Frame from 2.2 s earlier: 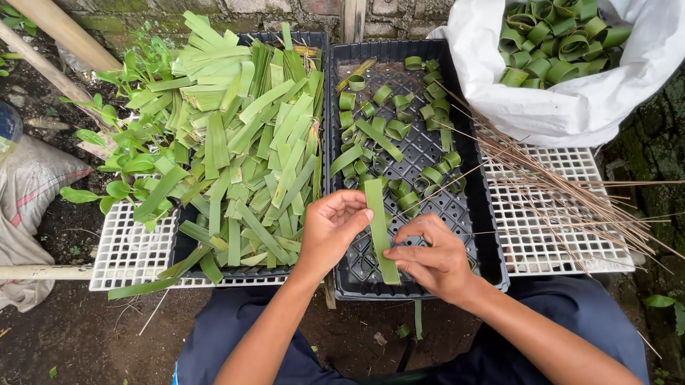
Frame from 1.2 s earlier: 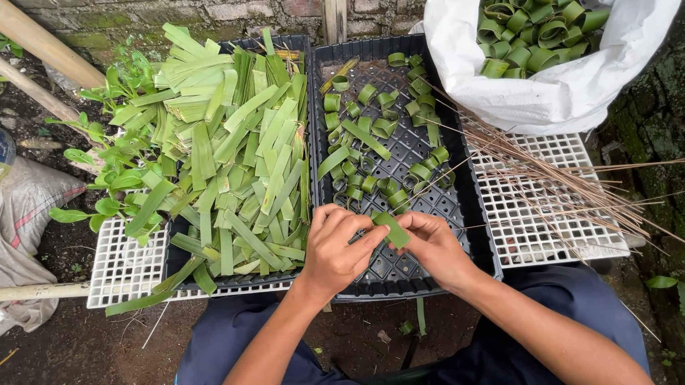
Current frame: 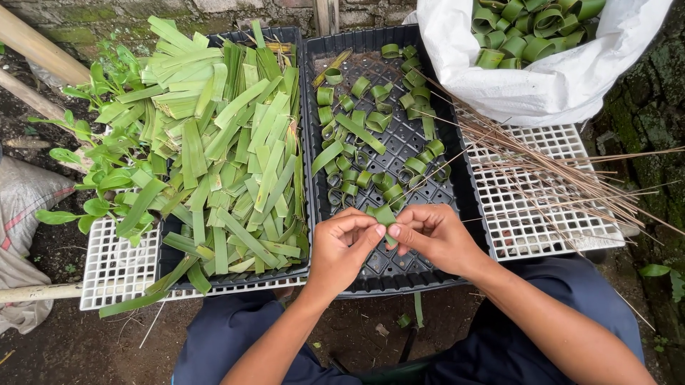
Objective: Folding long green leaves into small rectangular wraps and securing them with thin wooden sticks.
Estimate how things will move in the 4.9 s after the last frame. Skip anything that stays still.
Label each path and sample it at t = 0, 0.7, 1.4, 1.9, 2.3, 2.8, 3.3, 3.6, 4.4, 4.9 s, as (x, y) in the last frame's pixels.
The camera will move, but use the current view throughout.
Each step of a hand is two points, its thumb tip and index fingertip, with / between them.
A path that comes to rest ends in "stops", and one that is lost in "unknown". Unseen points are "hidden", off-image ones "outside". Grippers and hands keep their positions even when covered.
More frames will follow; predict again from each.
green leaf strip: (384, 219) (378, 207) (375, 209) (378, 204) (366, 201) (388, 209) (373, 206) (368, 203) (330, 191) (386, 216)
left hand: (384, 226)/(386, 226) (381, 217)/(382, 216) (375, 221)/(378, 209) (381, 220)/(385, 208) (367, 214)/(373, 208) (389, 215)/(394, 215) (377, 218)/(381, 211) (371, 216)/(374, 208) (336, 202)/(337, 195) (385, 225)/(391, 221)
right hand: (389, 230)/(387, 238) (384, 221)/(384, 219) (381, 225)/(379, 220) (381, 221)/(381, 219) (375, 217)/(375, 213) (384, 215)/(385, 211) (379, 220)/(383, 210) (373, 216)/(378, 217) (357, 231)/(362, 234) (387, 225)/(389, 223)

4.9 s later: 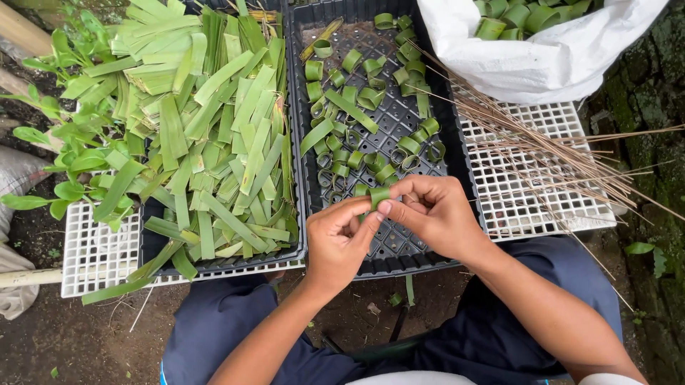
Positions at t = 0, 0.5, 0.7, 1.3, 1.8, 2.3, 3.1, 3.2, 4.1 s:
green leaf strip: (380, 198) (374, 197) (377, 197) (369, 196) (366, 196) (364, 199) (368, 204) (368, 204) (371, 199)
thin wooden stick: (478, 198) hidden hidden hidden (482, 222) (479, 218) (474, 218) (475, 221) hidden
left hand: (379, 208)/(385, 203) (378, 212)/(379, 209) (381, 213)/(383, 207) (378, 214)/(380, 201) (372, 213)/(371, 198) (369, 212)/(372, 201) (369, 213)/(375, 208) (369, 213)/(375, 209) (374, 215)/(376, 197)
right hand: (381, 207)/(383, 205) (379, 207)/(378, 208) (383, 201)/(381, 208) (381, 208)/(382, 216) (391, 210)/(387, 213) (386, 212)/(385, 219) (385, 215)/(384, 223) (386, 215)/(383, 222) (386, 207)/(380, 206)

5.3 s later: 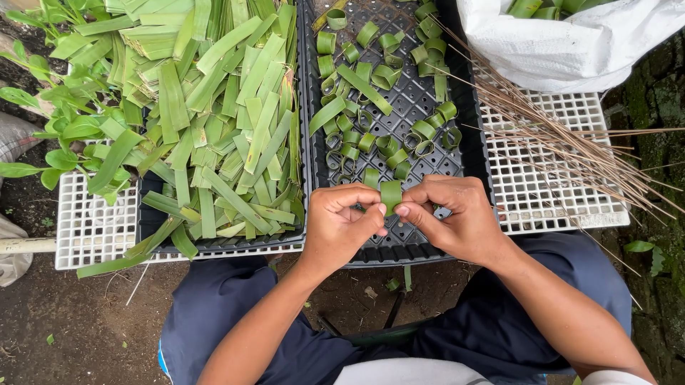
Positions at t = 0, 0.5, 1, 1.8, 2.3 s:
green leaf strip: (391, 196) (392, 195) (391, 190) (393, 188) (391, 182)
left hand: (385, 208)/(391, 208) (387, 207)/(391, 206) (382, 201)/(391, 200) (377, 193)/(394, 195) (389, 197)/(387, 201)
right hand: (395, 204)/(395, 213) (395, 206)/(391, 209) (402, 195)/(399, 201) (405, 192)/(403, 202) (404, 196)/(407, 197)

